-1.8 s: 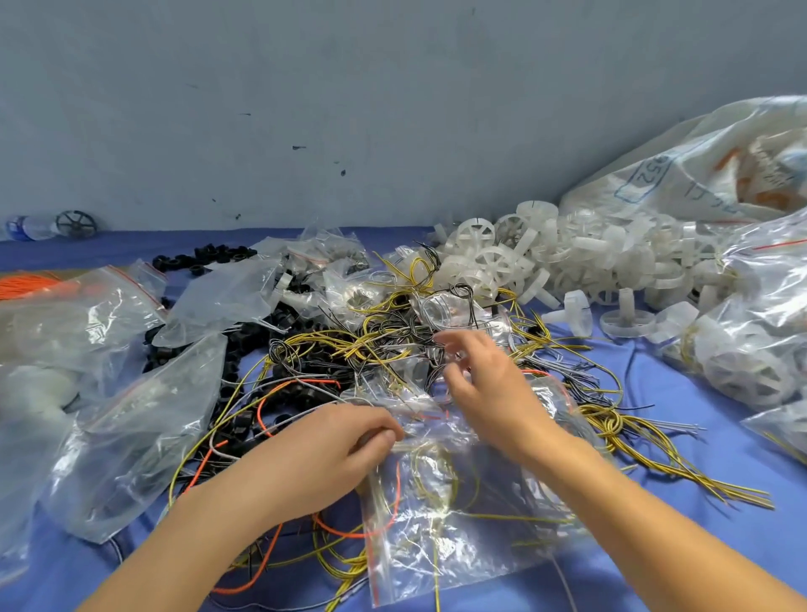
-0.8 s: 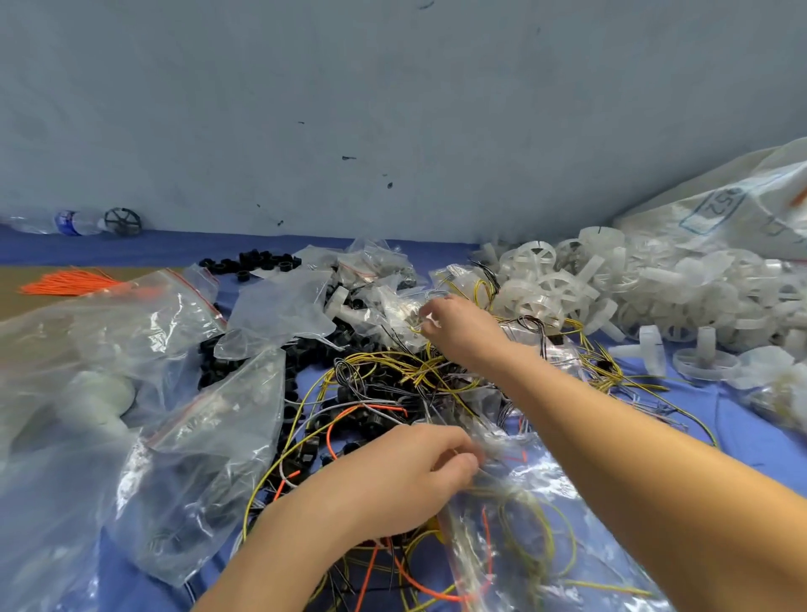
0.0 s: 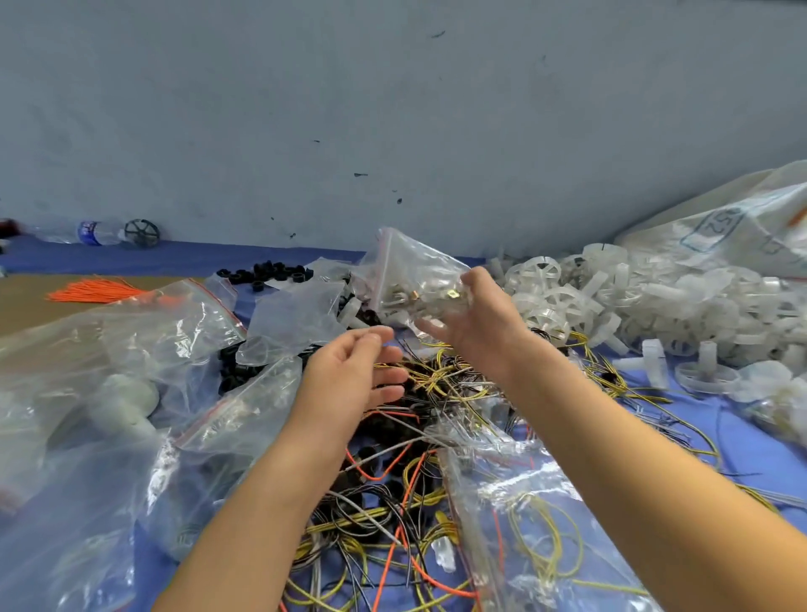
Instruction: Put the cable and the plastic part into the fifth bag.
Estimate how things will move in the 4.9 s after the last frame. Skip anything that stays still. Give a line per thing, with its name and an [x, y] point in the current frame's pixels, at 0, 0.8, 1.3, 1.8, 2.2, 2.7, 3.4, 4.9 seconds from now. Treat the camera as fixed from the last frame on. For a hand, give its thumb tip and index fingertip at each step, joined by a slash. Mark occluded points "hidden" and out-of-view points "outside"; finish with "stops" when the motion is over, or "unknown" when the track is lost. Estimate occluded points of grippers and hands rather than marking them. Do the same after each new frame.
small zip bag of metal parts: [422, 284] [472, 384] [550, 402] [555, 394] [547, 398] [542, 366] [498, 408] [510, 440]
small clear bag of metal and copper-colored parts: [385, 278] [467, 367] [493, 425] [437, 408] stops
left hand: [375, 333]/[396, 331] [483, 387]/[477, 371] [527, 427]/[546, 469] [528, 405]/[541, 423] [520, 361]/[513, 375] [551, 391]/[550, 415] [535, 450]/[545, 443] [561, 493]/[560, 436]
right hand: [452, 283]/[433, 280] [517, 395]/[490, 396] [562, 416]/[536, 431] [589, 429]/[561, 406] [571, 437]/[537, 426] [588, 416]/[550, 399] [553, 454]/[540, 440] [575, 456]/[555, 446]

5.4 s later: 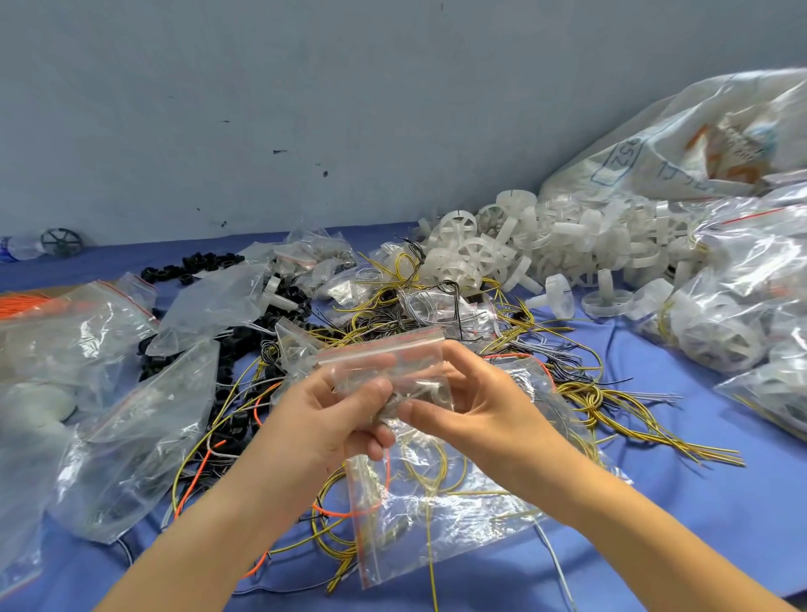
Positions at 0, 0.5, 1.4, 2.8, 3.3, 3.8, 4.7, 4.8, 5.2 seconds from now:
large clear zip bag with red seal: [460, 492] [460, 492] [476, 458] [503, 434] [520, 456] [478, 477] [522, 465] stops
small zip bag of metal parts: [388, 376] [394, 380] [291, 430] hidden hidden [489, 503] stops
left hand: [388, 391]/[400, 367] [408, 407]/[407, 364] [284, 438]/[287, 424] [392, 452]/[423, 449] unknown
right hand: [396, 407]/[393, 362] [407, 397]/[391, 401] [394, 520]/[366, 501] [391, 432]/[384, 438] [401, 444]/[386, 452] [456, 409]/[424, 396] [524, 322]/[512, 328] [549, 319]/[549, 336] [583, 303]/[568, 302]

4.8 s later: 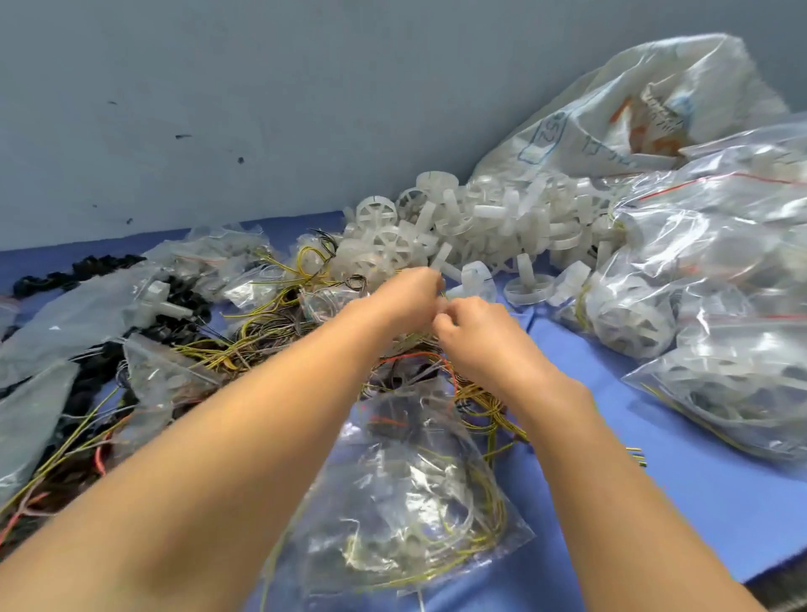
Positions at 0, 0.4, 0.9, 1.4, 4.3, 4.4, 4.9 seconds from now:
large clear zip bag with red seal: [397, 498] [397, 498] [397, 498] [326, 532] [334, 494] [327, 481] [333, 493]
white plastic wheel with stem: [477, 281] [483, 271] [227, 287] [123, 511] [412, 433] stops
left hand: [435, 302]/[435, 298] [469, 291]/[468, 287] [208, 307]/[231, 327] [93, 555]/[88, 571] [202, 450]/[239, 448] [162, 398]/[195, 405] [191, 370]/[212, 375]
right hand: [446, 315]/[450, 334] [483, 296]/[473, 294] [321, 299]/[271, 306] [197, 483]/[175, 504] [384, 322]/[370, 307] [401, 314]/[391, 299] [372, 291]/[363, 278]

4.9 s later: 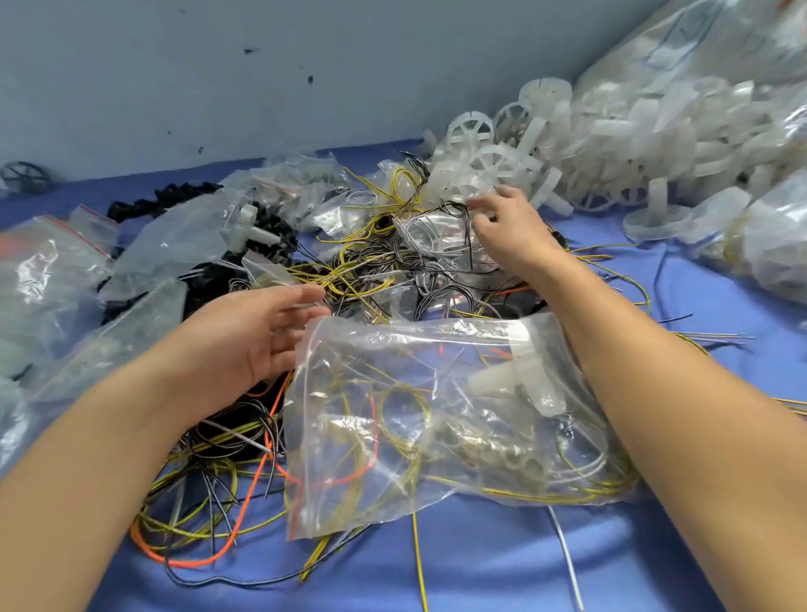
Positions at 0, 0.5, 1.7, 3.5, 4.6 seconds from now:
large clear zip bag with red seal: [454, 423] [460, 418] [434, 426] [444, 431] [457, 236]
white plastic wheel with stem: [454, 187] [454, 187] [277, 379] [431, 387] hidden
left hand: [305, 289]/[326, 296] [297, 275]/[324, 279] [225, 369]/[244, 381] [384, 391]/[405, 394] [304, 103]/[291, 130]
right hand: [478, 218]/[464, 205] [467, 161]/[440, 145] [358, 299]/[330, 286] [359, 279]/[324, 271] [601, 37]/[576, 61]

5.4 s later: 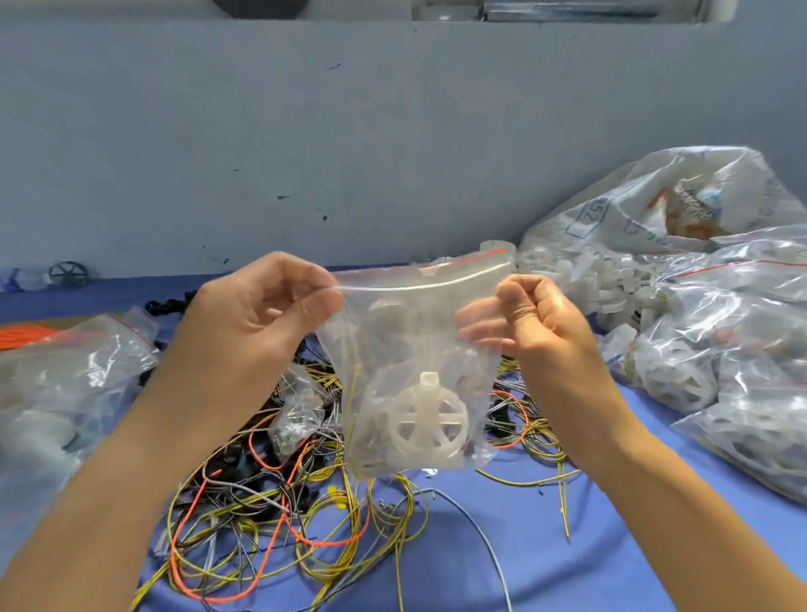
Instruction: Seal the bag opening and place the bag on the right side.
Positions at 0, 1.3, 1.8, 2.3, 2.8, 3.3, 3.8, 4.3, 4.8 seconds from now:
large clear zip bag with red seal: [414, 366] [409, 442] [407, 443] [411, 444] [403, 450] [397, 449] [397, 457] [403, 444] [409, 444]
left hand: [347, 291]/[337, 291] [340, 356]/[349, 352] [327, 378]/[332, 339] [374, 335]/[385, 330] [375, 347]/[385, 332] [380, 351]/[385, 337] [380, 349]/[385, 342] [367, 340]/[373, 330] [363, 339]/[368, 336]
right hand: [506, 279]/[491, 295] [442, 334]/[442, 285] [441, 333]/[425, 337] [436, 342]/[415, 310] [432, 365]/[399, 295] [405, 340]/[389, 348] [418, 362]/[382, 315] [427, 322]/[416, 330] [414, 329]/[414, 330]

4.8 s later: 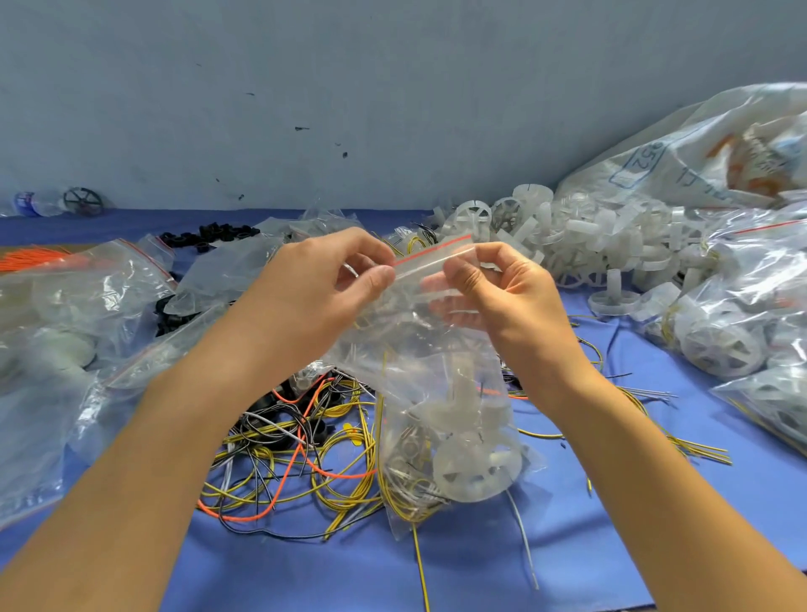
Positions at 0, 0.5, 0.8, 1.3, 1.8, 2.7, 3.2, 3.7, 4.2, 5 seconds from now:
large clear zip bag with red seal: [435, 385] [424, 395] [424, 393] [430, 392] [432, 393] [437, 391] [444, 373] [449, 372] [454, 377] [460, 369]
left hand: [392, 269]/[397, 267] [413, 283]/[417, 281] [411, 280]/[410, 281] [436, 272]/[422, 282] [427, 275]/[419, 283] [401, 273]/[402, 275] [351, 251]/[355, 260] [411, 249]/[415, 251] [424, 249]/[434, 249] [395, 221]/[407, 233]
right hand: [449, 262]/[448, 264] [420, 285]/[412, 281] [424, 275]/[409, 275] [432, 267]/[421, 270] [429, 271]/[419, 283] [440, 275]/[429, 277] [478, 252]/[453, 256] [403, 253]/[416, 256] [422, 262]/[427, 264] [432, 238]/[443, 255]

